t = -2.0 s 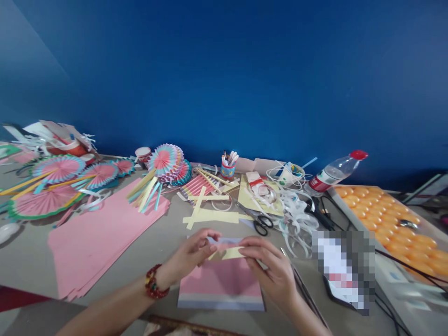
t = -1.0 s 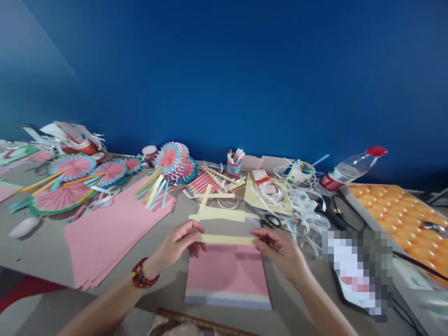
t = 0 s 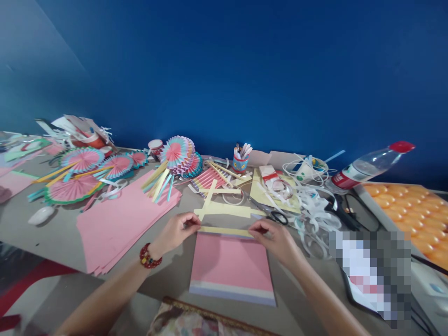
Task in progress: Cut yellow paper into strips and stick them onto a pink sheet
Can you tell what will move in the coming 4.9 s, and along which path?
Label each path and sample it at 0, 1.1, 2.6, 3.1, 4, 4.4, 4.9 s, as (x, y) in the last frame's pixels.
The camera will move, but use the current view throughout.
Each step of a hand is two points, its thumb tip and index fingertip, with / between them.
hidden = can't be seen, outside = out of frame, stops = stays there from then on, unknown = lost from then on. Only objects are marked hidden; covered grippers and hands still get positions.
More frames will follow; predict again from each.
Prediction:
left hand: (201, 226)/(198, 229) (198, 228)/(201, 228) (196, 230)/(201, 226) (196, 228)/(203, 232) (196, 230)/(201, 230) stops

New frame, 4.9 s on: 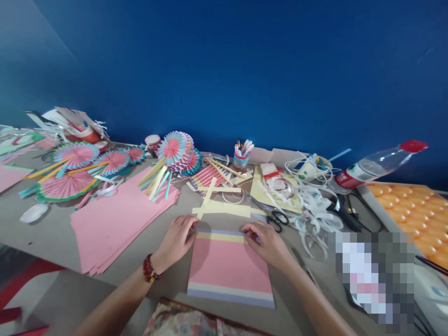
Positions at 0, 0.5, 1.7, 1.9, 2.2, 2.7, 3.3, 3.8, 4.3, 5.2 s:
yellow paper strip: hidden hidden hidden hidden hidden hidden hidden (225, 207) (225, 207) (242, 206)
left hand: (193, 231)/(200, 224) (192, 231)/(199, 223) (192, 231)/(199, 223) (192, 231)/(199, 224) (192, 230)/(198, 224) (217, 282)/(224, 241) (196, 270)/(204, 241) (204, 200)/(208, 196) (220, 189)/(220, 188) (228, 200)/(227, 205)
right hand: (250, 237)/(244, 234) (250, 238)/(244, 235) (249, 238)/(245, 239) (250, 236)/(247, 237) (252, 235)/(246, 238) (244, 257)/(238, 242) (256, 249)/(250, 242) (260, 248)/(254, 235) (264, 246)/(257, 232) (262, 242)/(257, 231)

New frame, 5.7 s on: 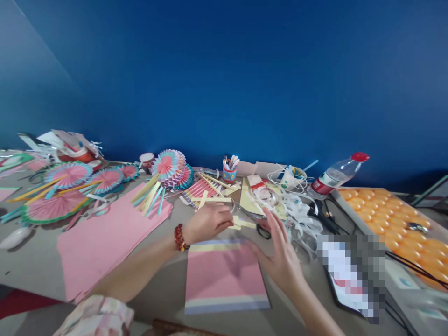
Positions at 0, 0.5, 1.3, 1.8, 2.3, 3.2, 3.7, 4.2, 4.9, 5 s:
pink sheet with purple borders: (224, 273) (224, 272) (224, 253) (224, 253) (224, 253) (228, 255) (228, 246) stops
yellow paper strip: (232, 221) (221, 237) (223, 255) (217, 260) (218, 255) (222, 241) stops
left hand: (234, 223)/(231, 225) (208, 232)/(210, 234) (207, 245)/(211, 245) (204, 256)/(202, 259) (200, 252)/(196, 257) (196, 283)/(200, 260) (181, 260)/(187, 249) (207, 272)/(206, 278) (205, 274)/(206, 285) (205, 275)/(206, 285)
right hand: (254, 237)/(266, 210) (256, 244)/(250, 246) (244, 256)/(242, 262) (239, 259)/(241, 265) (243, 252)/(244, 258) (227, 283)/(219, 269) (227, 278)/(222, 260) (227, 275)/(222, 259) (212, 269)/(208, 273) (212, 270)/(208, 274)

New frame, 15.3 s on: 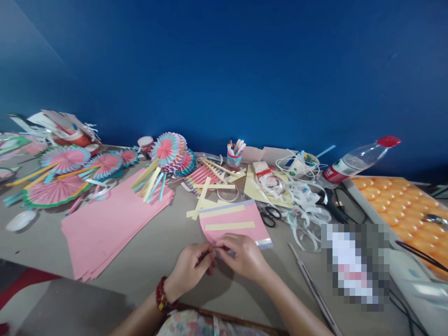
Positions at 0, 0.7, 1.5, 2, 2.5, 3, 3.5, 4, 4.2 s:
pink sheet with purple borders: (234, 228) (234, 228) (226, 232) (225, 235) (221, 235) stops
yellow paper strip: (230, 225) (230, 225) (230, 225) (230, 225) (216, 224) (217, 231) (213, 244) (211, 252) (212, 252)
white tape backing strip: (262, 242) (227, 241) (338, 186) hidden hidden hidden hidden hidden hidden
left hand: (213, 253)/(214, 265) (211, 252)/(208, 265) (194, 255)/(191, 269) (191, 248)/(185, 257) (206, 223)/(211, 220) (207, 220)/(210, 220) (201, 235)/(201, 237) (199, 241)/(196, 246) (199, 242)/(196, 245)
right hand: (221, 249)/(216, 253) (237, 237)/(234, 241) (363, 189)/(363, 191) (239, 214)/(236, 213) (234, 226)/(230, 227) (234, 228)/(231, 229) (237, 237)/(239, 245) (233, 244)/(236, 247) (234, 244)/(236, 247)

